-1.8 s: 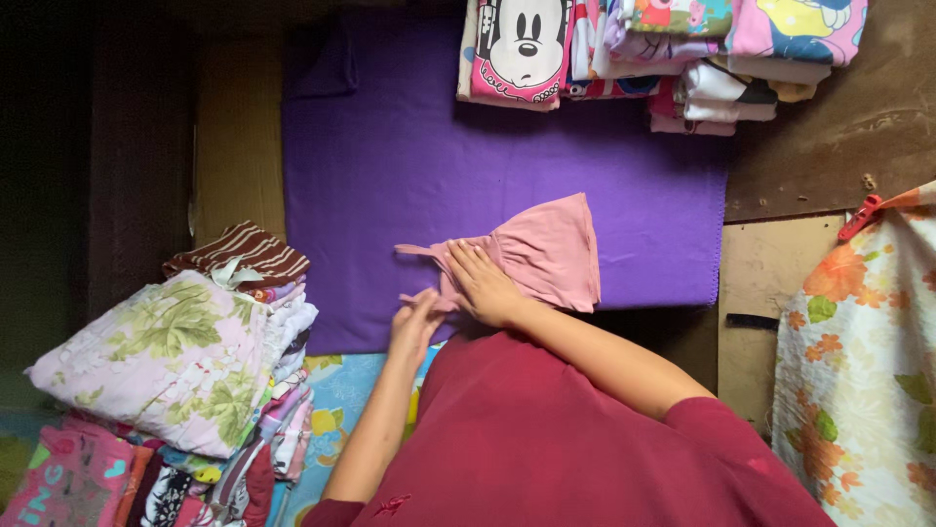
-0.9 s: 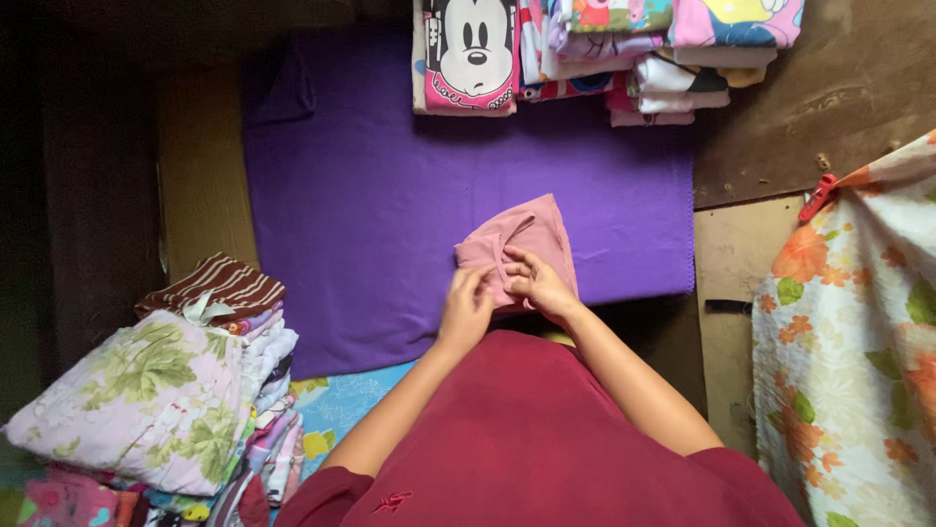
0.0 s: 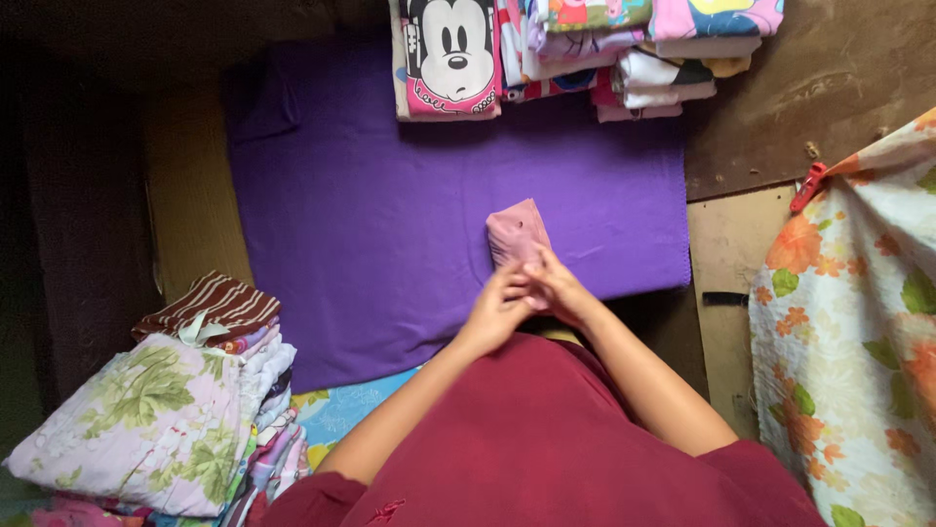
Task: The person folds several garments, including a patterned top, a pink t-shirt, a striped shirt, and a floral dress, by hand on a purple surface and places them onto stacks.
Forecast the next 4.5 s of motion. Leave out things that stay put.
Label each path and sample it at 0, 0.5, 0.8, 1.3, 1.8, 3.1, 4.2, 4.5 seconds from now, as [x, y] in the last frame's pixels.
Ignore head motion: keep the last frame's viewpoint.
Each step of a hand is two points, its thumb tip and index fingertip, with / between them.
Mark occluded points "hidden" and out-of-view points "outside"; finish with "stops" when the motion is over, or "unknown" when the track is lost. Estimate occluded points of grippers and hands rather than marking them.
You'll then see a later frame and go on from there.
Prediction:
pink camisole top: [519, 246] [534, 243] [538, 241] [531, 234] [529, 237] [535, 246] [482, 239] [493, 244]
left hand: [529, 302]/[517, 264] [549, 294]/[557, 255] [565, 303]/[574, 258] [554, 298]/[568, 264] [529, 301]/[539, 275] [522, 268]/[514, 239] [453, 277]/[436, 263] [456, 276]/[437, 251]
right hand: [529, 266]/[527, 241] [556, 244]/[549, 243] [566, 223]/[560, 222] [556, 222]/[554, 221] [556, 221]/[552, 220] [561, 242]/[570, 231] [532, 233]/[540, 202] [550, 265]/[561, 240]

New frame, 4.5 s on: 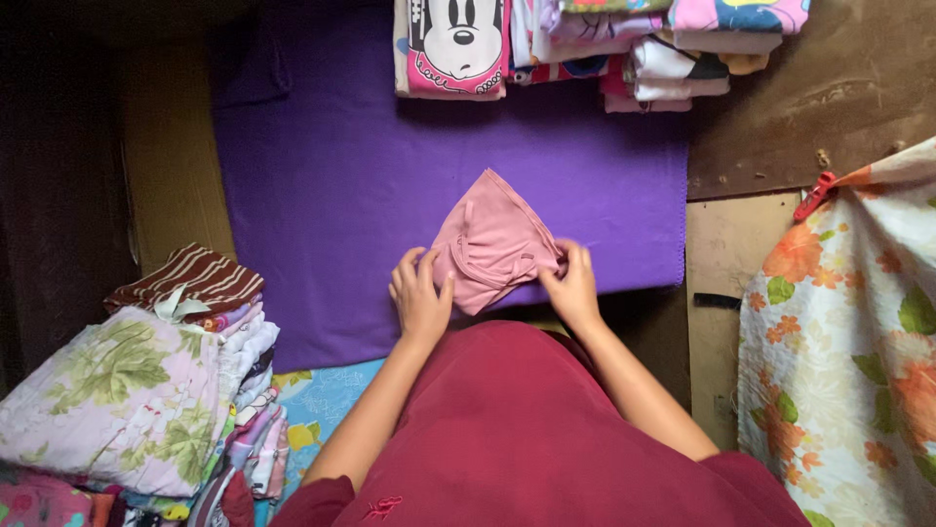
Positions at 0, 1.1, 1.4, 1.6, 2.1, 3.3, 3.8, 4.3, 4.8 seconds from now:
pink camisole top: [490, 243] [496, 244] [503, 234] [504, 236] [500, 242] [495, 249] [495, 240] [488, 240] [448, 66]
left hand: [451, 276]/[433, 250] [450, 274]/[451, 271] [480, 215]/[475, 210] [478, 219]/[471, 212] [475, 224]/[469, 213] [494, 229]/[486, 202] [440, 223]/[447, 221] [458, 205]/[467, 198] [394, 20]/outside
right hand: [547, 266]/[560, 240] [495, 303]/[490, 296] [529, 252]/[525, 252] [526, 251]/[523, 260] [497, 283]/[504, 297] [521, 233]/[522, 229] [547, 203]/[547, 198] [507, 200]/[508, 198] [484, 7]/outside

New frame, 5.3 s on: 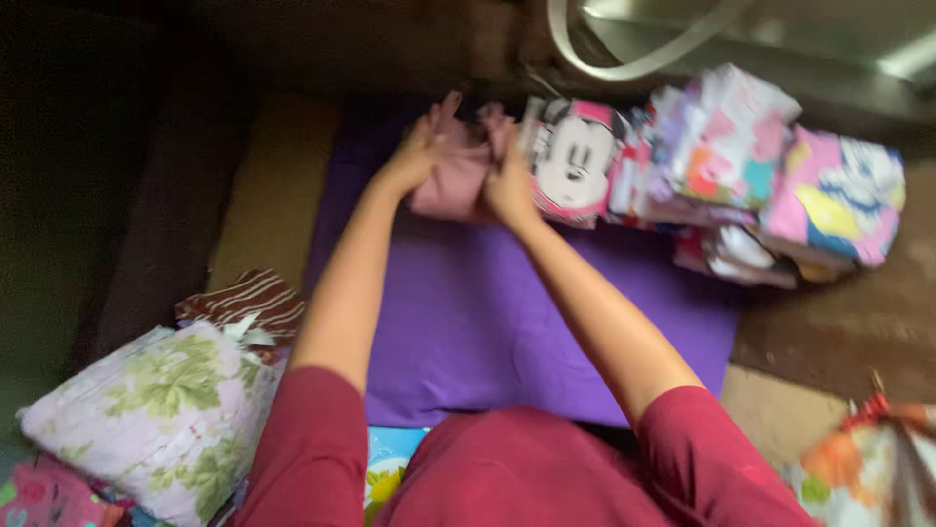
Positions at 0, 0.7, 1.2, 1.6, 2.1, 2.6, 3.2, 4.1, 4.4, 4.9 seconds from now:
pink camisole top: [459, 170] [492, 171] stops
brown and white striped shirt: [244, 305] [239, 302] [460, 378] [596, 526] outside outside [641, 518] [652, 452] [654, 491] [549, 399]
left hand: [446, 141]/[434, 111] [259, 309]/[253, 300] [374, 332]/[397, 345] outside/[563, 495] outside outside [493, 445]/[500, 407] [504, 329]/[505, 315] [467, 418]/[477, 393] [424, 397]/[415, 386]
right hand: [500, 166]/[494, 117] [450, 252]/[461, 205] [502, 432]/[529, 356] [629, 469]/[626, 430] outside outside [810, 518]/[817, 507] [827, 482]/[811, 477] outside [640, 489]/[647, 479]

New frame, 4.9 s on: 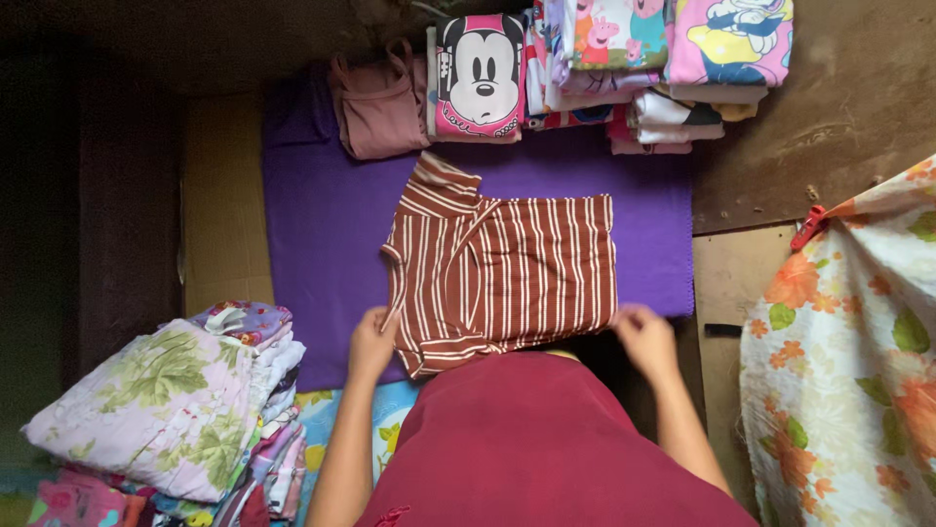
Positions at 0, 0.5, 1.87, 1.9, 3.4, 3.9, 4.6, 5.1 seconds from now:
brown and white striped shirt: [500, 271] [503, 267] [519, 242] [519, 243] [509, 243] [511, 263] [505, 274] [525, 272]
left hand: [394, 316]/[386, 314] [397, 230]/[401, 236] [415, 273]/[403, 274] [418, 268]/[406, 269] [433, 191]/[403, 172] [424, 284]/[414, 269] [406, 245]/[397, 246] [438, 268]/[427, 248]
right hand: [615, 319]/[622, 311] [600, 232]/[607, 239] [608, 265]/[630, 251] [604, 259]/[628, 246] [600, 201]/[594, 183] [625, 271]/[614, 265] [566, 272]/[582, 244] [492, 283]/[484, 269]

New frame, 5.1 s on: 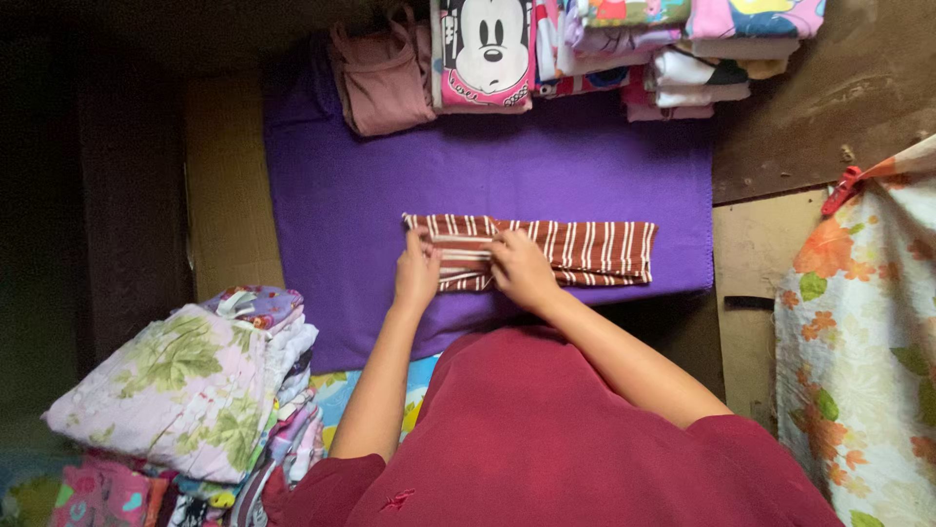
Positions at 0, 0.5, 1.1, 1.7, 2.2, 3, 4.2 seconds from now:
brown and white striped shirt: [526, 250] [531, 246] [573, 244] stops
left hand: [437, 250]/[424, 230] [450, 259]/[423, 244] [539, 254]/[536, 221] [504, 247]/[479, 227] [504, 239]/[487, 231] [504, 240]/[488, 230] [511, 247]/[485, 232]
right hand: [492, 264]/[483, 250] [476, 271]/[475, 244] [562, 262]/[557, 234] [648, 257]/[665, 248] [654, 213]/[657, 214] [633, 273]/[628, 271] [651, 236]/[674, 220]

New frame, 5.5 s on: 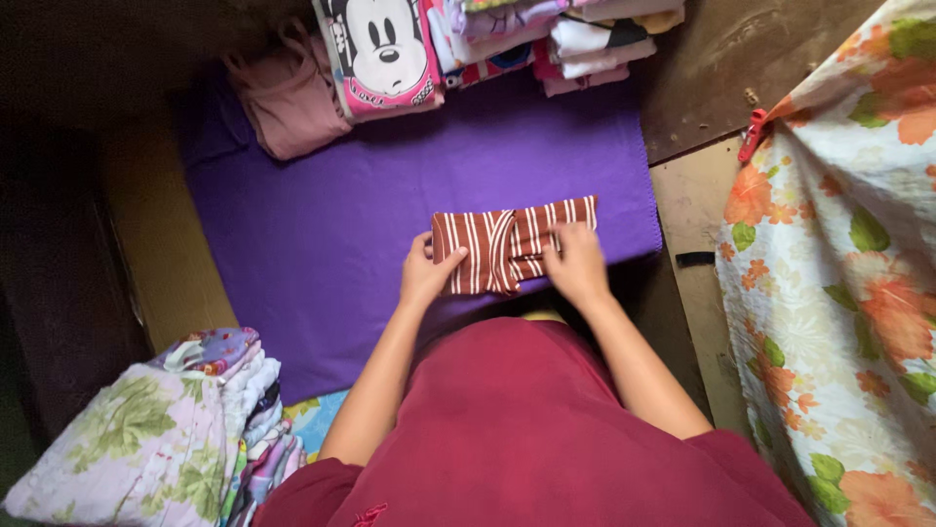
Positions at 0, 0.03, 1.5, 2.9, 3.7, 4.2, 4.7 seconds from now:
brown and white striped shirt: [513, 246] [514, 244] [579, 229] [565, 230] [464, 234] [366, 22] [327, 38]
left hand: [461, 250]/[433, 238] [462, 247]/[435, 234] [549, 207]/[545, 207] [504, 238]/[496, 240] [447, 224]/[465, 218] [344, 15]/[340, 0] [307, 85]/[268, 57]
right hand: [552, 244]/[557, 225] [546, 246]/[551, 226] [590, 245]/[584, 227] [583, 271]/[586, 272] [483, 227]/[486, 216] [477, 207]/[472, 205] [461, 230]/[458, 225]

